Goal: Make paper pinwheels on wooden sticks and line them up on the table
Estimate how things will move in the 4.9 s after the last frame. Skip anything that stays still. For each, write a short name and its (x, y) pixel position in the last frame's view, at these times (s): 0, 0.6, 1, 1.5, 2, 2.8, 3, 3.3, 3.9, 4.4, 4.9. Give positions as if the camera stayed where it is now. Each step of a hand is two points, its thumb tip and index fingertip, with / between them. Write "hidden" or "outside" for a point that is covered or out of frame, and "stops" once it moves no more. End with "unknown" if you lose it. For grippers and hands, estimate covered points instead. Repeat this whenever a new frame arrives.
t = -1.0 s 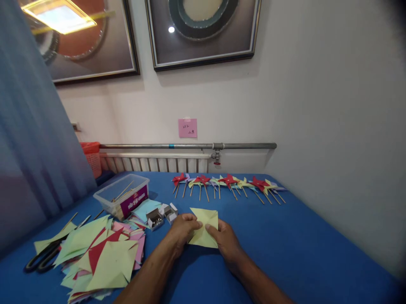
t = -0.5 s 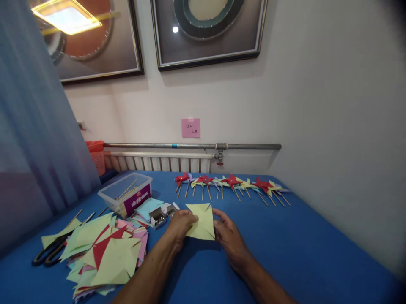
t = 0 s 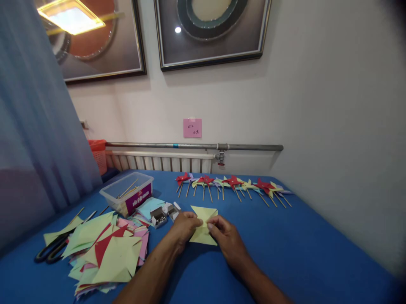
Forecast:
left hand: (205, 221)/(196, 222) (211, 221)/(202, 225) (211, 216)/(204, 226) (211, 222)/(201, 227) (211, 225)/(201, 227) (208, 220)/(198, 224) (209, 222)/(199, 225) (209, 224)/(201, 226) (211, 225)/(202, 227) (210, 223)/(204, 227) (208, 219)/(201, 225)
right hand: (207, 224)/(206, 226) (211, 220)/(212, 223) (213, 220)/(213, 222) (212, 220)/(213, 221) (215, 216)/(216, 214) (211, 217)/(210, 217) (214, 215)/(216, 208) (214, 216)/(215, 218) (208, 220)/(210, 221) (209, 222)/(210, 220) (208, 222)/(205, 220)

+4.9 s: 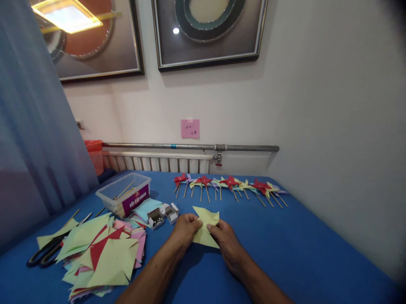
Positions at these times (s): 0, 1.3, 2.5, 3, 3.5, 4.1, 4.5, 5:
yellow paper folded into a pinwheel: (206, 226) (209, 233) (210, 231) (212, 227) (212, 226) (215, 228) (214, 226) (210, 226)
left hand: (206, 220)/(198, 225) (200, 224)/(209, 227) (194, 235)/(208, 226) (207, 231)/(208, 235) (204, 228)/(209, 231) (207, 232)/(211, 236) (205, 227)/(208, 232) (200, 225)/(202, 230)

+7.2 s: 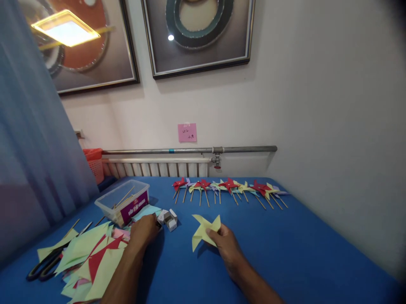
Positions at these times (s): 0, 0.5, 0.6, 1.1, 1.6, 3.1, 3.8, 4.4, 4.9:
small metal thumbtack: hidden hidden hidden hidden hidden hidden (189, 220) (204, 231) hidden
left hand: (155, 226)/(156, 226) (155, 226)/(158, 227) (155, 226)/(158, 227) (167, 222)/(170, 225) (194, 235)/(196, 238) (197, 231)/(199, 235) (192, 221)/(191, 225) (200, 232)/(203, 236) (199, 232)/(202, 236)

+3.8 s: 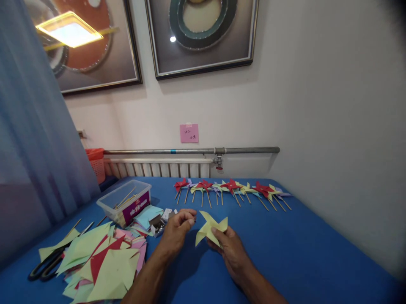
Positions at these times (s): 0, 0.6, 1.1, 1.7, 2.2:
small metal thumbtack: (192, 220) (207, 232) hidden hidden hidden
left hand: (196, 221)/(194, 226) (203, 233)/(206, 237) (202, 233)/(205, 237) (200, 231)/(203, 235) (199, 230)/(201, 233)
right hand: (209, 226)/(210, 224) (207, 226)/(207, 223) (205, 228)/(205, 225) (204, 229)/(206, 231) (204, 230)/(203, 229)

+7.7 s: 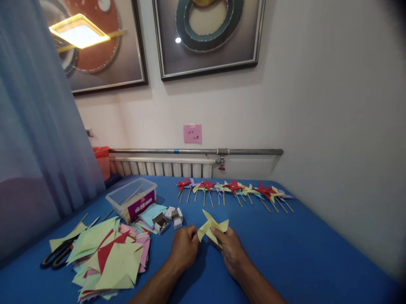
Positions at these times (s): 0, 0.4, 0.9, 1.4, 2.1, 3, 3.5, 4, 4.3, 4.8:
yellow paper folded into a pinwheel: hidden (213, 228) (213, 228) (213, 227) (213, 227) (194, 209) (192, 209) (243, 191) (289, 190) (285, 191)
wooden stick: hidden hidden hidden hidden hidden (194, 234) (194, 234) (247, 211) (296, 206) (294, 206)
small metal thumbtack: hidden hidden hidden hidden hidden (193, 209) (191, 209) (242, 191) hidden hidden
left hand: (198, 233)/(198, 242) (198, 233)/(198, 241) (198, 234)/(198, 243) (201, 234)/(198, 244) (208, 238)/(200, 246) (196, 223)/(192, 231) (197, 222)/(192, 231) (208, 234)/(201, 242) (210, 241)/(203, 247) (212, 247)/(204, 251)

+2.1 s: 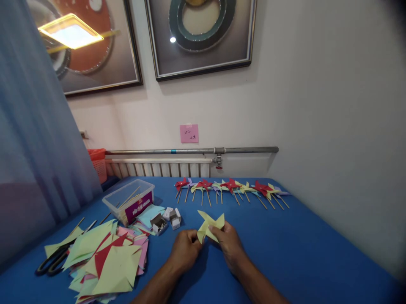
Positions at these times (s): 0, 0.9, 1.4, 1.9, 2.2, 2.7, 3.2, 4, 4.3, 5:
yellow paper folded into a pinwheel: (210, 226) (191, 209) (189, 209) (239, 189) (284, 186) (280, 188) stops
yellow paper square with diagonal cuts: (119, 269) (119, 269) (119, 269) (119, 269) (119, 269) (119, 269) (119, 269) (119, 269) (113, 272) (202, 227)
wooden stick: hidden (191, 233) (192, 234) (244, 209) (291, 202) stops
small metal thumbtack: hidden (191, 209) (189, 209) (238, 190) hidden hidden hidden hidden hidden hidden
left hand: (206, 237)/(198, 246) (193, 223)/(190, 231) (194, 222)/(190, 231) (206, 233)/(199, 241) (208, 240)/(201, 246) (210, 246)/(202, 251) (210, 248)/(205, 252) (150, 255)/(155, 254) (112, 259)/(107, 251) (194, 213)/(190, 216)
right hand: (206, 224)/(209, 221) (192, 247)/(193, 253) (196, 249)/(193, 253) (248, 217)/(245, 222) (296, 208)/(293, 213) (295, 210)/(294, 211) (300, 212)/(299, 211) (188, 270)/(191, 282) (186, 268)/(189, 278) (196, 234)/(193, 231)

